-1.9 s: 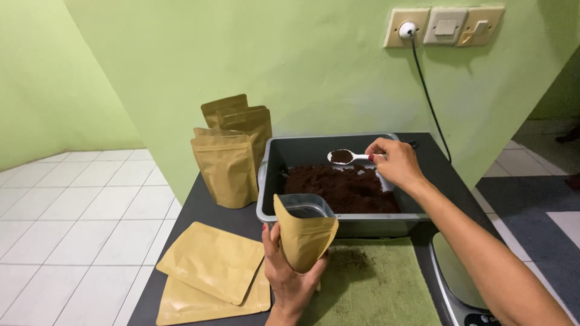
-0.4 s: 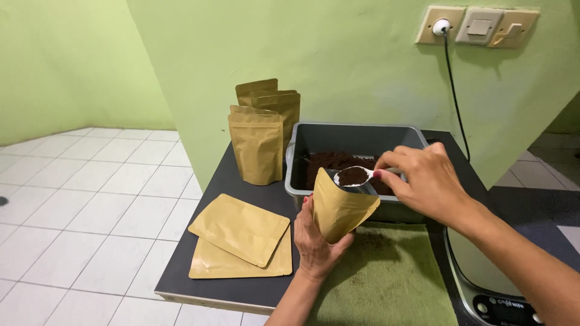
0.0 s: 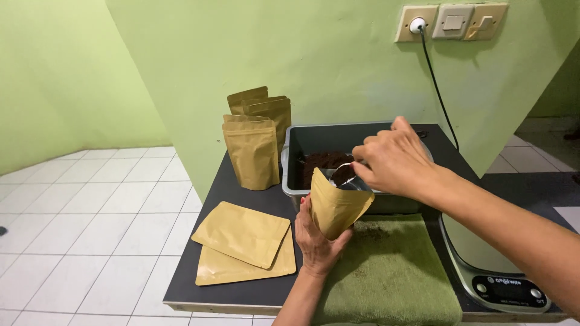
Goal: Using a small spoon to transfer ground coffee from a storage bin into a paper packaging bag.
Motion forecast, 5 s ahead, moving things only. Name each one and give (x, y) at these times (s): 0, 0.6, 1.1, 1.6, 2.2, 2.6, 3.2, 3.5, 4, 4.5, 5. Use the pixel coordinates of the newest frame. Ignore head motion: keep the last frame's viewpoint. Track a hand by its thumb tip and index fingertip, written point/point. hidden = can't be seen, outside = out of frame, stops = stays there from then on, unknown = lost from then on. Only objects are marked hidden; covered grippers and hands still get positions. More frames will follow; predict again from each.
white plastic spoon: (348, 171) (348, 177) (343, 177) (342, 177) (341, 174) (366, 145) (352, 166) (369, 163) (357, 160) (367, 139) (363, 149)
open kraft paper pouch: (337, 205) (337, 206) (338, 206) (336, 205) (332, 206) (319, 205) (320, 205) (320, 206) (322, 203) (328, 200) (329, 198)
left hand: (350, 226)/(304, 202) (350, 229)/(304, 204) (349, 225)/(305, 203) (349, 225)/(305, 203) (346, 224)/(298, 203) (338, 224)/(285, 203) (337, 224)/(285, 203) (337, 225)/(286, 205) (339, 222)/(287, 201) (345, 218)/(291, 198) (345, 219)/(293, 198)
right hand: (358, 161)/(375, 168) (348, 168)/(370, 163) (343, 176)/(362, 164) (345, 183)/(365, 165) (361, 165)/(355, 168) (388, 148)/(381, 145) (367, 162)/(357, 164) (390, 155)/(384, 158) (371, 156)/(360, 162) (379, 137)/(375, 137) (375, 145)/(373, 149)

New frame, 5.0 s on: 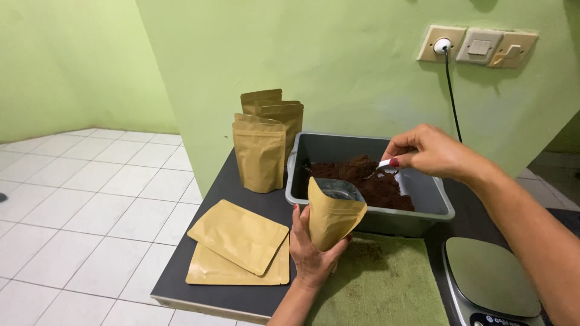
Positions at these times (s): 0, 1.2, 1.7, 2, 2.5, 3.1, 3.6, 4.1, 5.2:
white plastic spoon: (375, 167) (350, 196) (351, 191) (352, 191) (374, 165) (363, 185) (378, 163) (385, 156) (349, 198)
right hand: (389, 165)/(386, 169) (388, 196)/(374, 200) (398, 186)/(377, 194) (399, 185)/(377, 192) (393, 173)/(385, 167) (372, 180)/(366, 189) (401, 168)/(386, 167) (416, 160)/(402, 163) (387, 201)/(375, 205)

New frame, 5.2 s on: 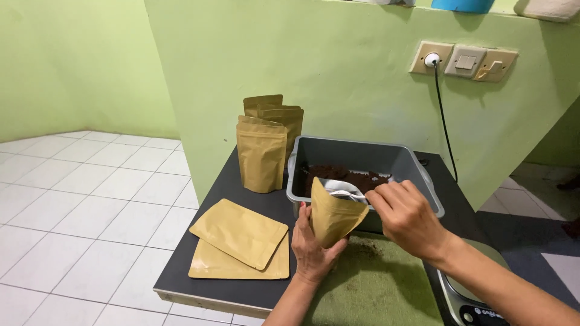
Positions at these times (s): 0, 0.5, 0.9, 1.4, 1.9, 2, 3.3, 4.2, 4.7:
white plastic spoon: (348, 191) (374, 155) (387, 197) (347, 198) (368, 168) (372, 165) (351, 193) (333, 188) (328, 199)
open kraft paper pouch: (335, 214) (330, 213) (320, 213) (319, 213) (326, 214) (327, 214) (333, 215) (309, 210) (310, 212)
left hand: (346, 238)/(302, 207) (343, 235)/(297, 206) (333, 233)/(288, 206) (333, 233)/(287, 206) (338, 233)/(295, 205) (338, 234)/(296, 205) (345, 234)/(300, 208) (327, 228)/(279, 208) (329, 230)/(281, 208)
right hand: (382, 193)/(371, 197) (406, 163)/(397, 159) (402, 188)/(403, 191) (358, 192)/(354, 200) (388, 172)/(378, 173) (392, 169)/(383, 171) (397, 191)/(382, 202) (355, 186)/(351, 194) (338, 199)/(341, 199)

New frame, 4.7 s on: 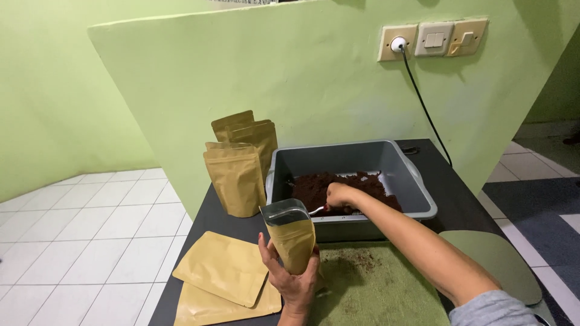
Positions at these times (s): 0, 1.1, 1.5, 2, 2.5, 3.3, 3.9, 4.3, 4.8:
white plastic spoon: (316, 210) (344, 174) (351, 173) (334, 191) (315, 209) (343, 169) (358, 182) (354, 194) (356, 178)
open kraft paper pouch: (291, 235) (305, 234) stops
left hand: (315, 251)/(258, 237) (323, 251)/(271, 232) (325, 252)/(272, 233) (327, 253)/(273, 235) (327, 254)/(273, 235) (324, 255)/(271, 235) stops
right hand: (327, 208)/(330, 207) (364, 175)/(356, 178) (370, 169)/(371, 175) (354, 190)/(358, 192) (368, 210)/(352, 220) (375, 176)/(370, 177) (374, 185)/(371, 185) (363, 186)/(358, 196) (379, 175)/(366, 182)

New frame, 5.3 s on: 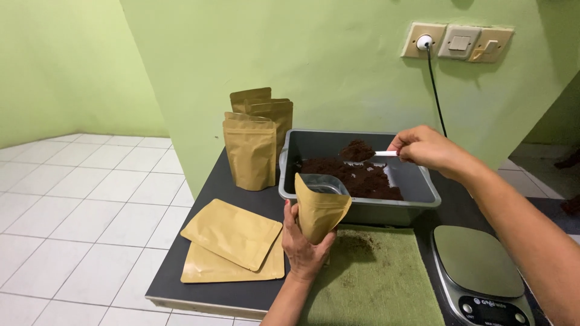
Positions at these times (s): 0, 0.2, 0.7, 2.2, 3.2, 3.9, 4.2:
white plastic spoon: (372, 153) (362, 168) (333, 183) (346, 188) (366, 157) (348, 183) (344, 184)
open kraft paper pouch: (321, 207) (321, 207) (321, 210) (309, 210) (318, 210) stops
right hand: (404, 155)/(392, 161) (395, 168)/(383, 175) (379, 188)/(360, 186) (360, 182)/(359, 177) (397, 161)/(385, 163) (383, 181)/(375, 189) (372, 183)/(363, 187)

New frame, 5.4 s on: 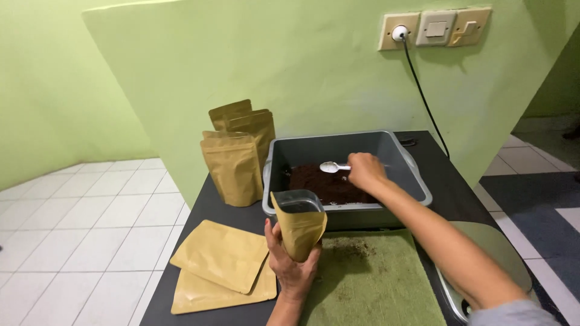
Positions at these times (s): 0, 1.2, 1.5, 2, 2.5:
white plastic spoon: (336, 167) (334, 171) (343, 160) (334, 186) (315, 201)
right hand: (359, 171)/(351, 170) (355, 171)/(344, 176) (372, 162)/(359, 166) (370, 186)/(362, 192) (372, 204)/(346, 210)

